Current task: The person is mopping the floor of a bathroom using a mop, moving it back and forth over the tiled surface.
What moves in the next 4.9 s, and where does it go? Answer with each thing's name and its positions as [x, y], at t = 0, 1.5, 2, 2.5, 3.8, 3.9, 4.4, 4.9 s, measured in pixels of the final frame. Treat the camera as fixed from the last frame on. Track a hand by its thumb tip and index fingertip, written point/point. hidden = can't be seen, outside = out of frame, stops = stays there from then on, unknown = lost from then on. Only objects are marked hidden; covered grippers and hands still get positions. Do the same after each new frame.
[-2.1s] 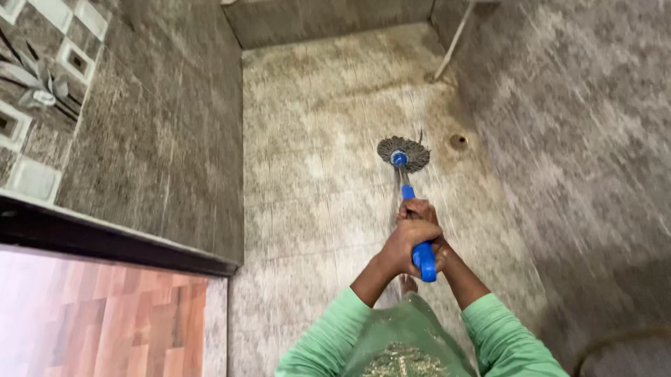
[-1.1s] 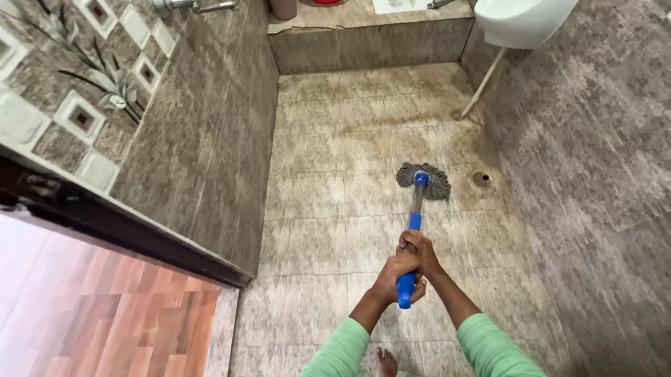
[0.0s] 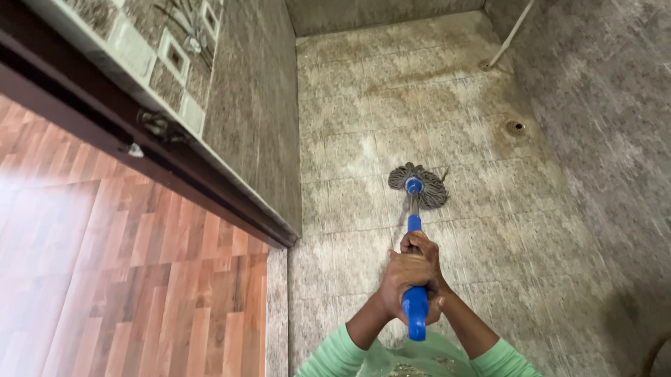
blue-handled string mop: [414, 223] [357, 209] [370, 160] [353, 202] [342, 158] [341, 167] [312, 229] [308, 217]
left hand: [435, 300]/[427, 292] [413, 269]/[397, 263] [420, 213]/[409, 209] [408, 272]/[397, 260] [382, 207]/[374, 204] [384, 218]/[374, 214] [368, 306]/[349, 294] [355, 275]/[344, 266]
right hand: [401, 249]/[407, 253] [380, 222]/[374, 224] [377, 187]/[377, 183] [361, 233]/[366, 215] [352, 178]/[352, 185] [350, 188]/[351, 193] [332, 258]/[330, 239] [319, 246]/[325, 227]

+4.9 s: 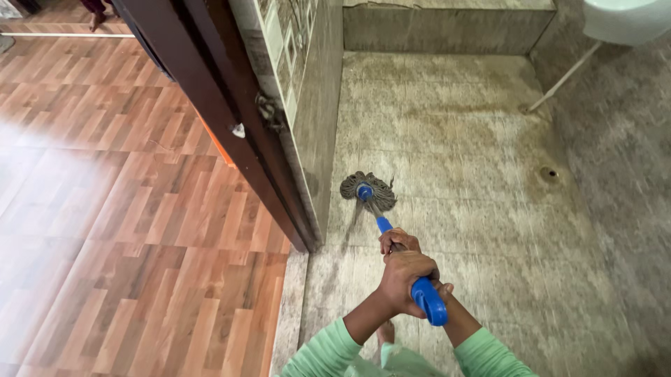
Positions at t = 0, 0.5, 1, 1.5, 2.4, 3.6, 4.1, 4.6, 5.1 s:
blue-handled string mop: [384, 225] [384, 193] [380, 264] [368, 242] [367, 241] [380, 250] [383, 232] [368, 148] [367, 159]
left hand: [440, 294]/[428, 283] [429, 254]/[417, 247] [444, 361]/[429, 345] [421, 322]/[408, 308] [430, 312]/[414, 299] [439, 308]/[422, 303] [439, 299]/[427, 292] [404, 194]/[394, 188] [401, 208]/[393, 204]
right hand: [382, 255]/[394, 238] [386, 217]/[385, 218] [380, 289]/[383, 278] [376, 261]/[373, 259] [377, 255]/[374, 252] [396, 268]/[392, 253] [380, 263]/[389, 260] [369, 180]/[374, 178] [370, 184]/[372, 191]

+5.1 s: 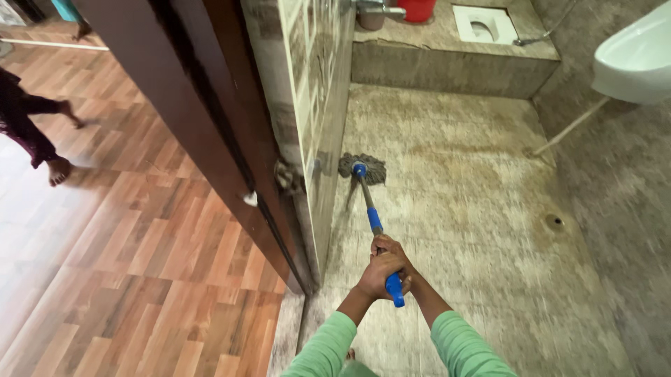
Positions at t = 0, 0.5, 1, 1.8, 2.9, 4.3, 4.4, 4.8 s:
blue-handled string mop: [374, 220] [381, 308] [382, 255] [379, 196] [392, 183] [386, 170] [384, 173] [389, 210]
left hand: [409, 280]/[400, 275] outside [449, 338]/[432, 330] [440, 245]/[424, 242] [437, 234]/[428, 225] [419, 218]/[410, 214] [422, 221]/[413, 216] [447, 274]/[433, 264]
right hand: [375, 244]/[377, 251] [393, 340]/[401, 336] [387, 293]/[395, 288] [381, 232]/[392, 234] [404, 209]/[398, 212] [388, 200]/[390, 202] [388, 203]/[388, 206] [415, 246]/[401, 239]

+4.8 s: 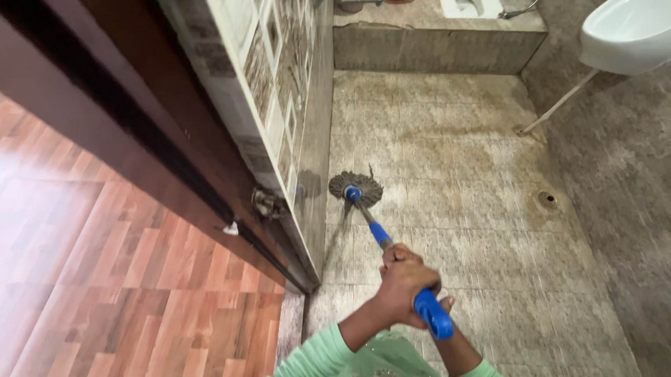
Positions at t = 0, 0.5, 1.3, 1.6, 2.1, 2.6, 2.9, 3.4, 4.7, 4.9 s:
blue-handled string mop: [379, 232] [379, 189] [383, 226] [389, 238] [387, 203] [380, 210] [389, 268] [390, 249] [380, 262] [375, 261]
left hand: [445, 307]/[429, 296] [433, 243]/[419, 238] [456, 300]/[437, 289] [469, 323]/[444, 312] [445, 255]/[431, 247] [444, 271]/[427, 261] [473, 360]/[447, 347] [437, 320]/[426, 309] [430, 327]/[414, 319] [417, 327]/[406, 319]
right hand: [409, 268]/[394, 259] [389, 222]/[389, 220] [399, 249]/[399, 255] [407, 280]/[406, 277] [399, 234]/[397, 226] [406, 241]/[390, 233] [414, 314]/[405, 287] [399, 278]/[391, 262] [377, 287]/[382, 283] [376, 283]/[377, 286]

